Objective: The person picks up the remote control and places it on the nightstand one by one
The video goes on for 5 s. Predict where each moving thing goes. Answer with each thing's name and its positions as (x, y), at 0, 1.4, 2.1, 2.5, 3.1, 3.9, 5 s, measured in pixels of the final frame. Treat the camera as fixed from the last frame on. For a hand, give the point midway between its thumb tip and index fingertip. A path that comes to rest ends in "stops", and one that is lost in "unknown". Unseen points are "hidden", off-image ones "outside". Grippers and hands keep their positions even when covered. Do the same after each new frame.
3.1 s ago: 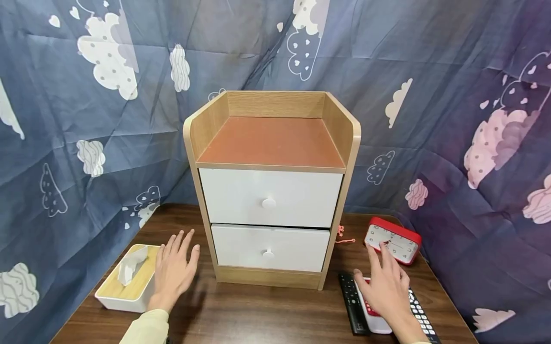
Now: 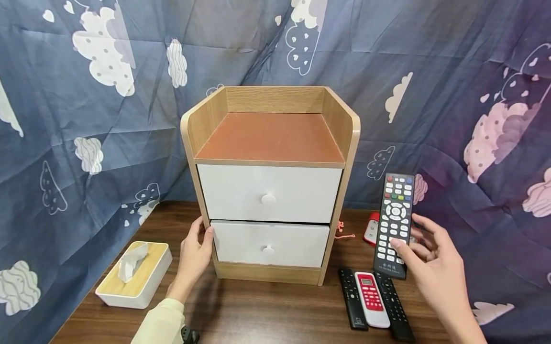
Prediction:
black remote with white buttons: (395, 226) (235, 131) (228, 136) (219, 140) stops
right hand: (412, 227) (249, 125) (239, 129) (234, 142) (246, 139) (385, 260) (403, 307)

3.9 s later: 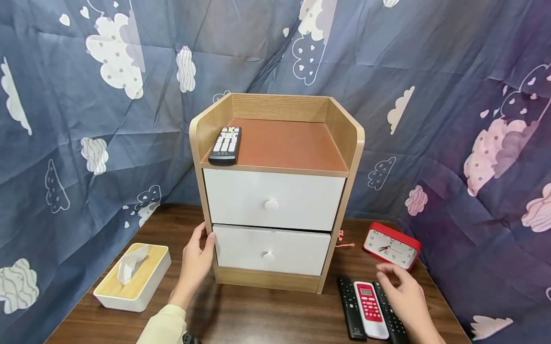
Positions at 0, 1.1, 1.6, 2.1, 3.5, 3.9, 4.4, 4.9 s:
black remote with small dark buttons: (390, 313) (393, 311) (398, 309) (398, 266) (267, 136) (256, 143) (247, 147) (246, 147)
right hand: (385, 270) (402, 318) (407, 307) (412, 264) (277, 133) (267, 137) (263, 145) (261, 149)

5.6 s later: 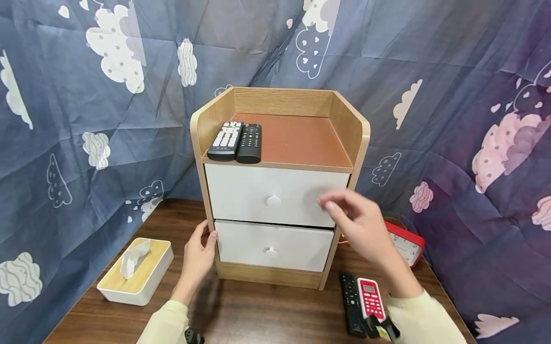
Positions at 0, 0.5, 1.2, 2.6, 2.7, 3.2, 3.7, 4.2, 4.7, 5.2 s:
white and red remote: (372, 303) (372, 306) (371, 304) (385, 262) (387, 254) (350, 188) (286, 136) (276, 140) (273, 144) (272, 145)
right hand: (332, 203) (380, 291) (382, 304) (400, 262) (403, 254) (365, 189) (299, 131) (289, 136) (285, 139) (285, 140)

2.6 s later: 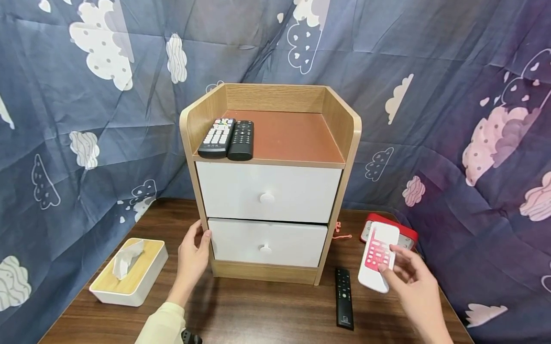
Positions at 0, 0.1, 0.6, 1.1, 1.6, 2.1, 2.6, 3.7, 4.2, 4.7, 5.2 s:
white and red remote: (378, 256) (380, 248) (341, 183) (278, 132) (268, 137) (265, 141) stops
right hand: (393, 256) (396, 247) (357, 184) (290, 126) (281, 132) (277, 135) (277, 136) (381, 207) (362, 286) (354, 294) (353, 294)

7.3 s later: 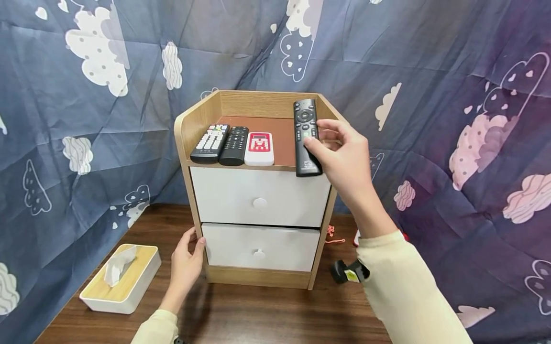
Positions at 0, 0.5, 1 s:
slim black remote with green button: (307, 138) (287, 144) (283, 149)
right hand: (319, 131) (299, 139) (295, 143)

